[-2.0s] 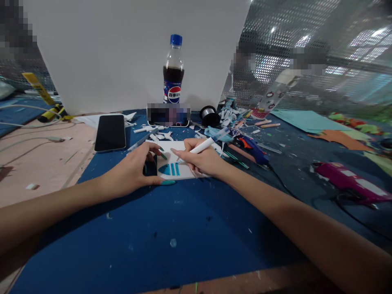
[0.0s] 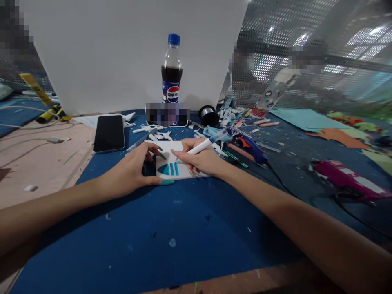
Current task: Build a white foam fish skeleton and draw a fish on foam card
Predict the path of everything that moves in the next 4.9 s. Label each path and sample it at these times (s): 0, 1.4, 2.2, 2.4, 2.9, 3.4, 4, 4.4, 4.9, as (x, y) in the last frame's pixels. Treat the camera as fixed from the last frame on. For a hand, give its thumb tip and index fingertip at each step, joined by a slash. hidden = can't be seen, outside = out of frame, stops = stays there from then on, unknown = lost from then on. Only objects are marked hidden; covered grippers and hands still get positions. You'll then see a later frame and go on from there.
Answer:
right hand: (173, 156)/(191, 157) (174, 153)/(192, 155) (178, 152)/(198, 153) (176, 152)/(198, 153) (175, 151)/(194, 155) stops

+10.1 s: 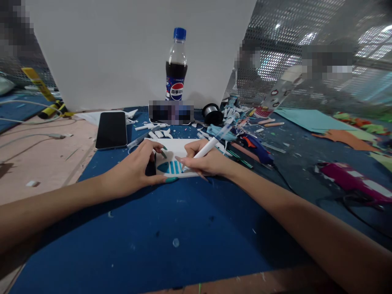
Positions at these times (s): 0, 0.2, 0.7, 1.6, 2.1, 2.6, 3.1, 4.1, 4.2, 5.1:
right hand: (179, 163)/(199, 163) (179, 163)/(200, 162) (178, 159)/(197, 160) (177, 157)/(197, 160) (178, 161)/(198, 160) (178, 161)/(198, 162) (178, 162)/(198, 163) (177, 152)/(197, 155) (176, 153)/(197, 155) (179, 154)/(198, 156)

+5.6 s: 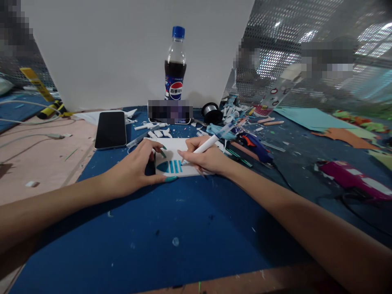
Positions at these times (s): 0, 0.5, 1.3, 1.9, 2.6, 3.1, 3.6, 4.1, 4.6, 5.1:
right hand: (179, 156)/(199, 157) (179, 159)/(198, 159) (177, 151)/(198, 153) (177, 153)/(197, 153) (179, 156)/(199, 156) (179, 159)/(199, 159) (179, 161)/(199, 160) (178, 161)/(199, 159) (176, 162)/(197, 161) (180, 145)/(202, 149)

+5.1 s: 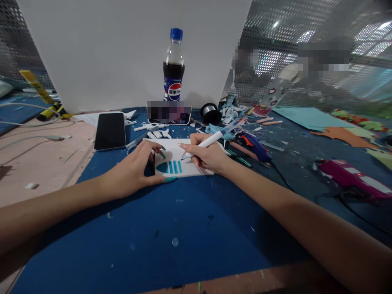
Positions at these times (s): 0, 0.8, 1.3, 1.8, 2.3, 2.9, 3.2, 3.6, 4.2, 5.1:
white marker with blue tip: (203, 145) (206, 141) (209, 140) (214, 144) (204, 145) (201, 149) (202, 149) (201, 149) stops
right hand: (179, 146)/(200, 150) (185, 139)/(205, 147) (188, 134)/(201, 145) (187, 140)/(201, 145) (181, 144)/(196, 153) (178, 149)/(198, 157) stops

